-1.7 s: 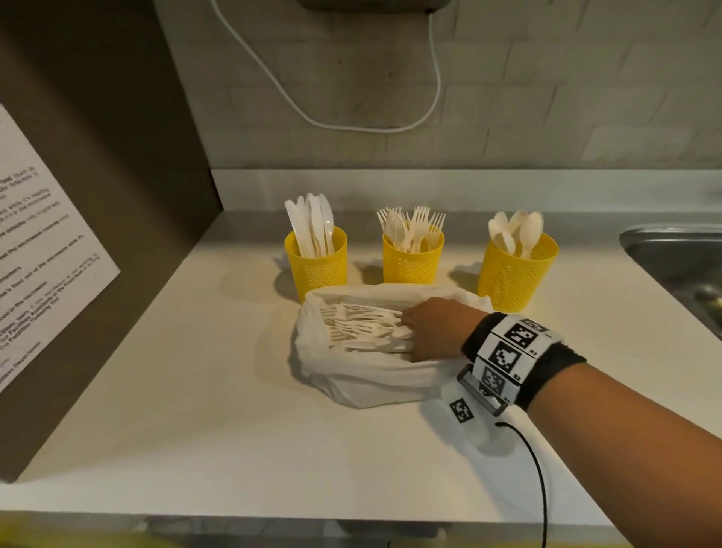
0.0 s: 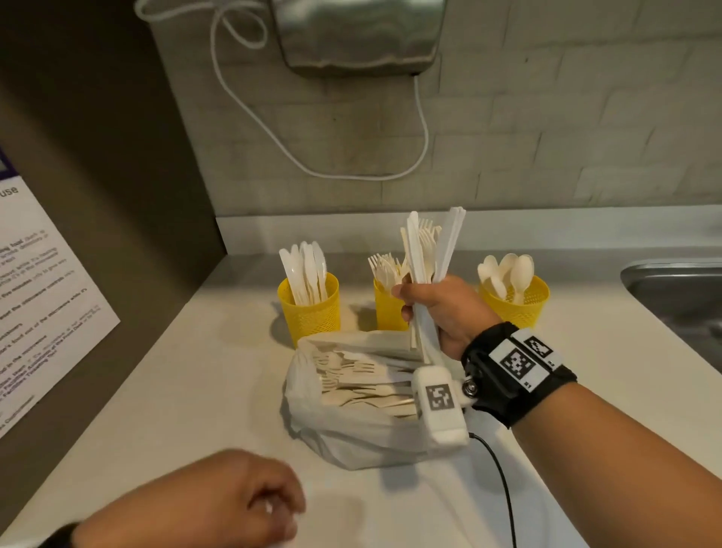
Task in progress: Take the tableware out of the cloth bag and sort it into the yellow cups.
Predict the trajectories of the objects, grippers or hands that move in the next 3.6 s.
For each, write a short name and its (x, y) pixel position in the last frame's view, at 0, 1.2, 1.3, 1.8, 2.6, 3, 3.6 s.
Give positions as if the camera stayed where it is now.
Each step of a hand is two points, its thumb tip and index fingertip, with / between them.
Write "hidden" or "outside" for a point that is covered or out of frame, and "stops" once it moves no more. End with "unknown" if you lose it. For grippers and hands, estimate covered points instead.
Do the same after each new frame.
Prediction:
bunch of white plastic cutlery: hidden (420, 306) (421, 307) (410, 308) (424, 315) (434, 312) hidden
white plastic knives: hidden (293, 245) (305, 269) hidden hidden hidden hidden
white plastic knives: hidden hidden hidden hidden (336, 255) (292, 250) hidden

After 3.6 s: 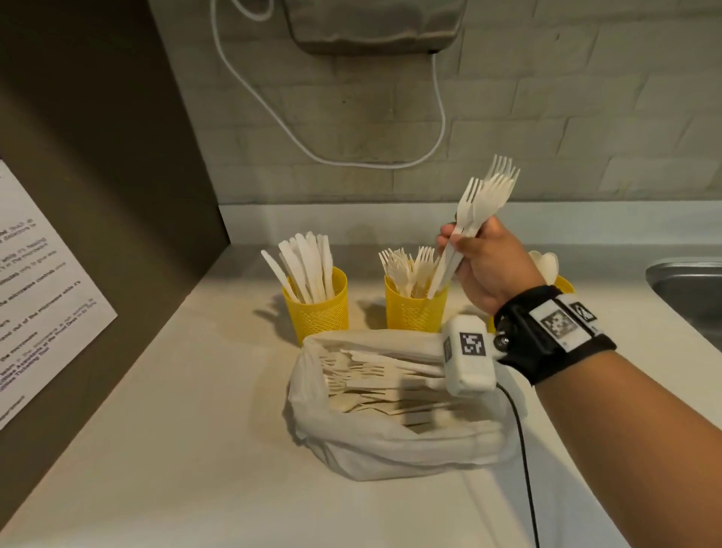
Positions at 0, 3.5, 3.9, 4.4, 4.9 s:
bunch of white plastic cutlery: hidden hidden (434, 300) (413, 312) (422, 320)

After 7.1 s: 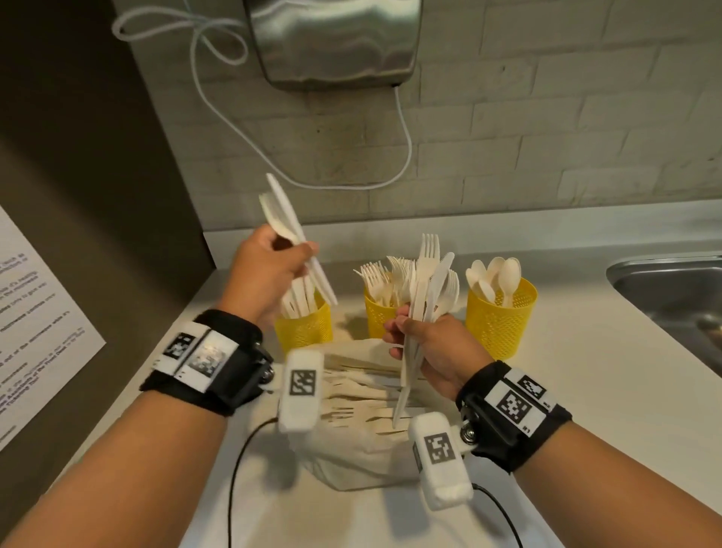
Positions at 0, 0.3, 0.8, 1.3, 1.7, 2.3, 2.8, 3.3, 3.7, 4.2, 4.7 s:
bunch of white plastic cutlery: (421, 316) (423, 316) (446, 316) (436, 317) (419, 323) (434, 329) (442, 327) (401, 318) (427, 253) (414, 240) hidden
white plastic knife: (301, 237) (284, 261) hidden hidden hidden hidden hidden hidden hidden hidden hidden
white plastic fork: (289, 235) (274, 261) (359, 242) hidden hidden hidden hidden hidden hidden hidden hidden
pair of white plastic forks: hidden hidden hidden hidden (398, 304) (358, 237) (388, 277) hidden hidden hidden hidden
white plastic knife: hidden hidden hidden hidden hidden (430, 334) (438, 335) (394, 307) (306, 236) (288, 263) (278, 276)
left hand: (313, 242)/(307, 236) (291, 262)/(287, 257) (364, 242)/(320, 177) (426, 282)/(432, 282) (403, 285)/(411, 276) (358, 226)/(354, 212) (391, 276)/(375, 245) (399, 302)/(396, 298) (301, 218)/(297, 208) (297, 258)/(276, 228) (291, 285)/(277, 246)
right hand: (397, 318)/(392, 312) (400, 321)/(397, 314) (421, 318)/(420, 312) (410, 325)/(405, 316) (395, 331)/(384, 320) (405, 322)/(393, 318) (414, 319)/(407, 320) (380, 323)/(372, 312) (411, 258)/(399, 243) (400, 245)/(401, 235) (390, 255)/(412, 202)

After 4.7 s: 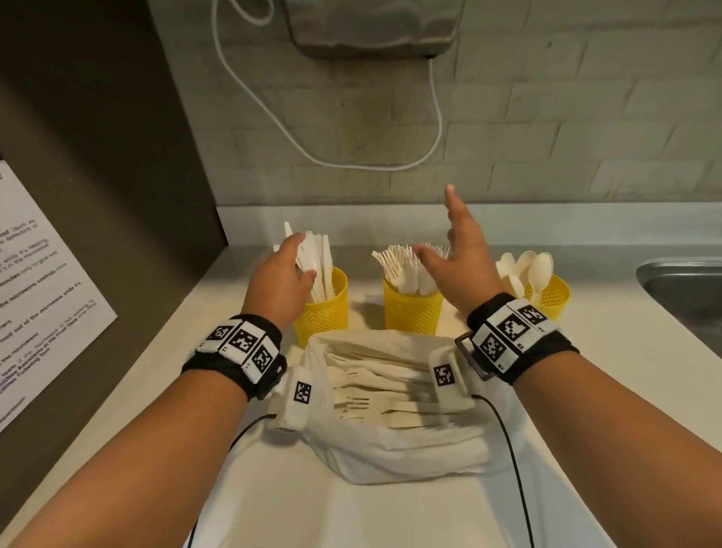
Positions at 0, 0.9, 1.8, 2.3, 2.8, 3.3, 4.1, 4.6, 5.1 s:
bunch of white plastic cutlery: hidden hidden (372, 394) (426, 307) (429, 318) (414, 324) (408, 299) (408, 317) (410, 316)
white plastic fork: hidden hidden hidden (396, 353) (395, 369) (408, 491) stops
left hand: (309, 267)/(296, 226) (317, 483)/(355, 439) (330, 474)/(334, 472) (330, 479)/(333, 475) (338, 472)/(344, 453) (337, 475)/(344, 444) (422, 299)/(410, 310) (413, 314)/(412, 309) (405, 309)/(411, 303)
right hand: (417, 243)/(445, 186) (397, 450)/(373, 386) (405, 412)/(390, 380) (394, 346)/(401, 321) (400, 340)/(403, 326) (383, 349)/(389, 344) (384, 340)/(373, 318) (390, 335)/(370, 315) (390, 336)/(367, 322)

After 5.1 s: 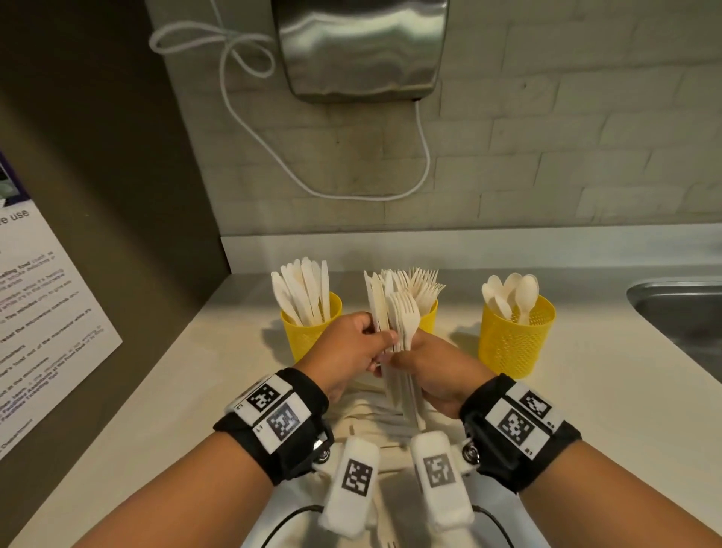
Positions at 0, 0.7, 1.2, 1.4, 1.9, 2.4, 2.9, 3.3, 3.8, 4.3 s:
bunch of white plastic cutlery: (398, 337) (432, 320) (433, 323) (424, 314) (440, 331) (447, 319) (491, 307) (473, 316) (458, 326) hidden
several white plastic forks: hidden hidden hidden hidden (427, 332) (418, 322) (396, 250) (414, 280) hidden hidden
left hand: (394, 330)/(400, 324) (306, 229)/(310, 245) (354, 284)/(348, 272) (439, 323)/(418, 319) (428, 313)/(432, 309) (423, 299)/(426, 291) (396, 239)/(395, 224) (420, 279)/(392, 242) (448, 296)/(434, 260) unknown
right hand: (380, 356)/(357, 342) (412, 327)/(408, 310) (409, 331)/(405, 307) (399, 325)/(388, 311) (430, 322)/(405, 312) (437, 320)/(419, 310) (480, 312)/(470, 304) (465, 321)/(455, 311) (450, 321)/(425, 331) unknown

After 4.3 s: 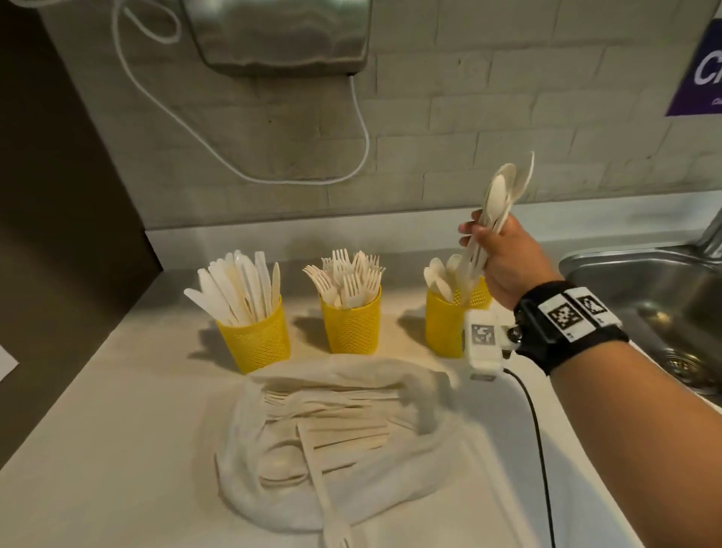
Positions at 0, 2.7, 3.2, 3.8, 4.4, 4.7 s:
bunch of white plastic cutlery: hidden hidden (374, 353) (364, 364) (357, 320) (354, 328)

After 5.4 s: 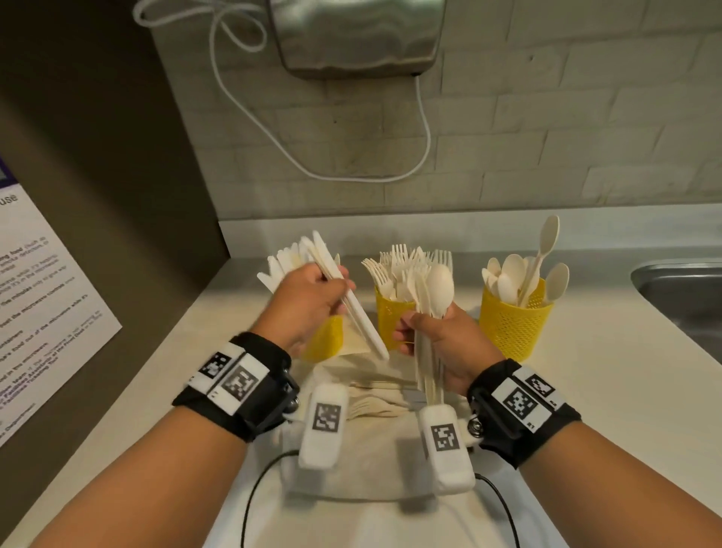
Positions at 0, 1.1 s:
left hand: (348, 280)/(351, 272) (390, 302)/(386, 293)
right hand: (405, 313)/(402, 309) (396, 321)/(384, 322)

